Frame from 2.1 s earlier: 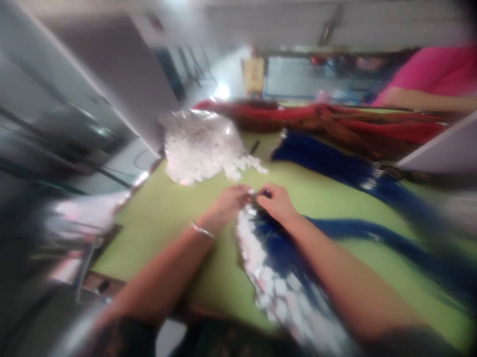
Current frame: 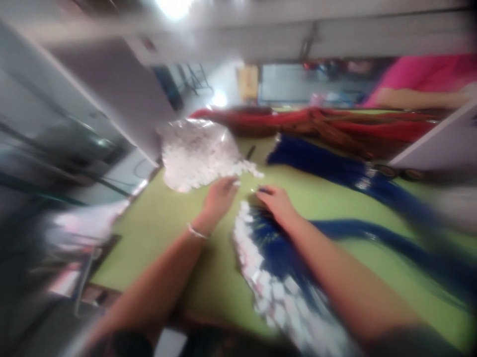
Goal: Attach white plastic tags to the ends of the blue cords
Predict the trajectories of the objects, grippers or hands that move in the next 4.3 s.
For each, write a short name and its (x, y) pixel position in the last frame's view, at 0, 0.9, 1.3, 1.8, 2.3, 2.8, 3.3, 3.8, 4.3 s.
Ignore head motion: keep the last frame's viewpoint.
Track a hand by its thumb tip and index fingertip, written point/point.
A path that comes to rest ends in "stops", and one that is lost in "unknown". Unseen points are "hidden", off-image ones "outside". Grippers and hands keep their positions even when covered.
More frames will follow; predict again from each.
white plastic tag: (236, 183) (251, 195) (252, 197) hidden hidden hidden hidden hidden hidden
white plastic tag: hidden hidden hidden (232, 176) (242, 193) (247, 195) (251, 197) hidden hidden
left hand: (239, 188)/(240, 182) (252, 199)/(250, 196) (255, 200)/(252, 200) (236, 183)/(237, 182) (241, 190)/(243, 189) (247, 192)/(248, 191) (252, 193)/(248, 198) unknown

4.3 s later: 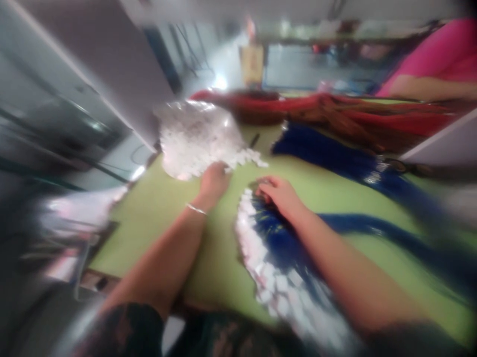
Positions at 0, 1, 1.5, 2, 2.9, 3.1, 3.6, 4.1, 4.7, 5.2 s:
white plastic tag: (227, 170) (252, 184) (253, 185) (254, 190) hidden hidden hidden hidden hidden hidden
white plastic tag: hidden hidden hidden (265, 165) (268, 160) (261, 157) (250, 181) (255, 185) (256, 188) (254, 196)
left hand: (228, 173)/(229, 167) (251, 185)/(251, 179) (252, 187)/(251, 184) (255, 192)/(253, 189) (266, 166)/(269, 163) (260, 167)/(262, 169) (249, 175)/(246, 181) (256, 182)/(253, 186) (259, 180)/(254, 187) (261, 193)/(255, 197)
right hand: (260, 186)/(258, 188) (263, 186)/(263, 190) (262, 188)/(263, 192) (260, 193)/(263, 197) (272, 175)/(269, 179) (267, 178)/(265, 180) (264, 185)/(263, 188) (263, 187)/(263, 190) (262, 188)/(263, 192) (266, 182)/(265, 188)

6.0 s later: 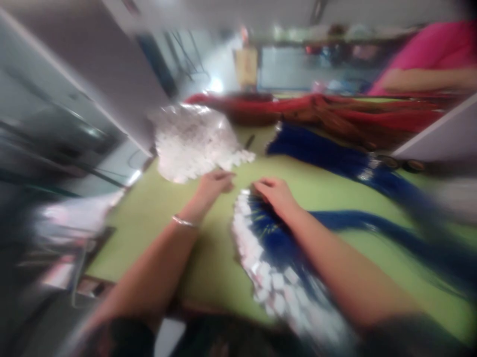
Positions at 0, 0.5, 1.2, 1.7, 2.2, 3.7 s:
white plastic tag: (233, 178) (247, 182) (251, 188) (248, 197) hidden hidden
white plastic tag: hidden hidden hidden hidden (228, 163) (253, 184)
left hand: (234, 179)/(235, 177) (250, 185)/(248, 179) (249, 189)/(246, 186) (248, 200)/(247, 198) (232, 168)/(231, 169) (257, 179)/(251, 185)

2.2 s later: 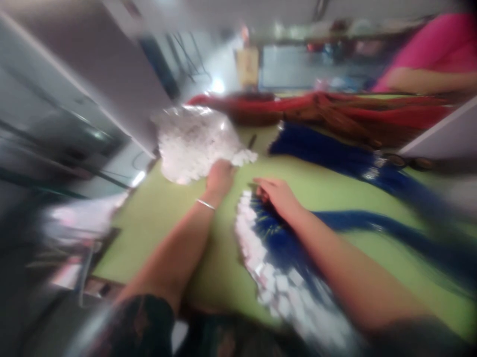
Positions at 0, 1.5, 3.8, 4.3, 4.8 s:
bundle of blue cords with white tags: (283, 250) (283, 250) (457, 247) (385, 310) (337, 307)
white plastic tag: (230, 164) (256, 185) hidden hidden hidden
left hand: (234, 169)/(233, 169) (260, 179)/(254, 186) outside/(445, 226) (416, 338)/(430, 340) outside
right hand: (259, 182)/(256, 188) (260, 189)/(262, 193) outside outside outside

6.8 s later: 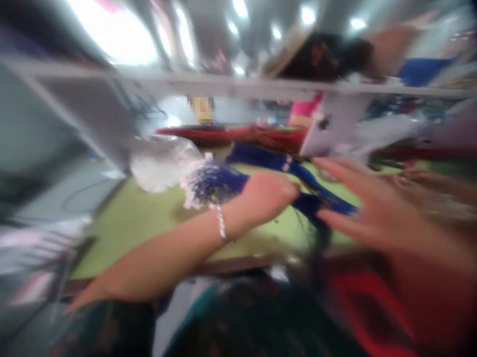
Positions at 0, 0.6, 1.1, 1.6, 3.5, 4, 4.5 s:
bundle of blue cords with white tags: (250, 188) (245, 176) (240, 203) (238, 205) (214, 188) (217, 189) (225, 190)
left hand: (288, 191)/(290, 200) (249, 229)/(261, 215) (205, 175)/(231, 174) unknown
right hand: (328, 212)/(321, 165) (261, 189)/(263, 189) (277, 238)/(275, 232) (251, 193)/(249, 205) (223, 196)/(222, 195) (232, 192)/(228, 188) (300, 163)/(297, 162)

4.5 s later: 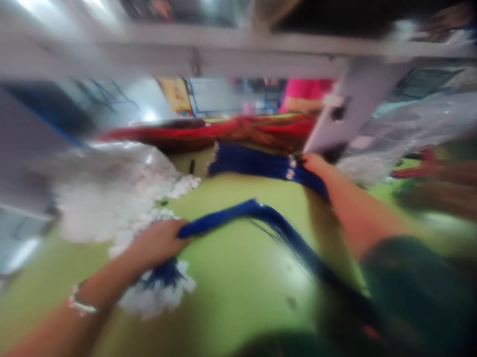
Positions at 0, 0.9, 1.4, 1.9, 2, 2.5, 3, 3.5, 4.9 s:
bundle of blue cords with white tags: (209, 222) (198, 228) (201, 233) (207, 238) (206, 239) (207, 226) (205, 239) (211, 243) (208, 241)
black strap: (298, 158) (202, 250) (197, 263) (184, 234) (189, 232) (199, 245) (187, 278) (201, 237) (182, 246)
left hand: (191, 237)/(187, 239) (188, 248)/(186, 249) (188, 253)/(191, 251) (190, 256)/(194, 247) (188, 258)/(194, 241) (192, 248)/(198, 233) (187, 253)/(188, 241) (203, 258)/(205, 236) (196, 256)/(195, 251)
right hand: (304, 166)/(300, 164) (214, 253)/(215, 257) (209, 281)/(209, 275) (168, 222)/(181, 227) (178, 222)/(191, 227) (206, 260)/(204, 250) (191, 306)/(203, 304) (190, 212)/(206, 220) (167, 230)/(184, 240)

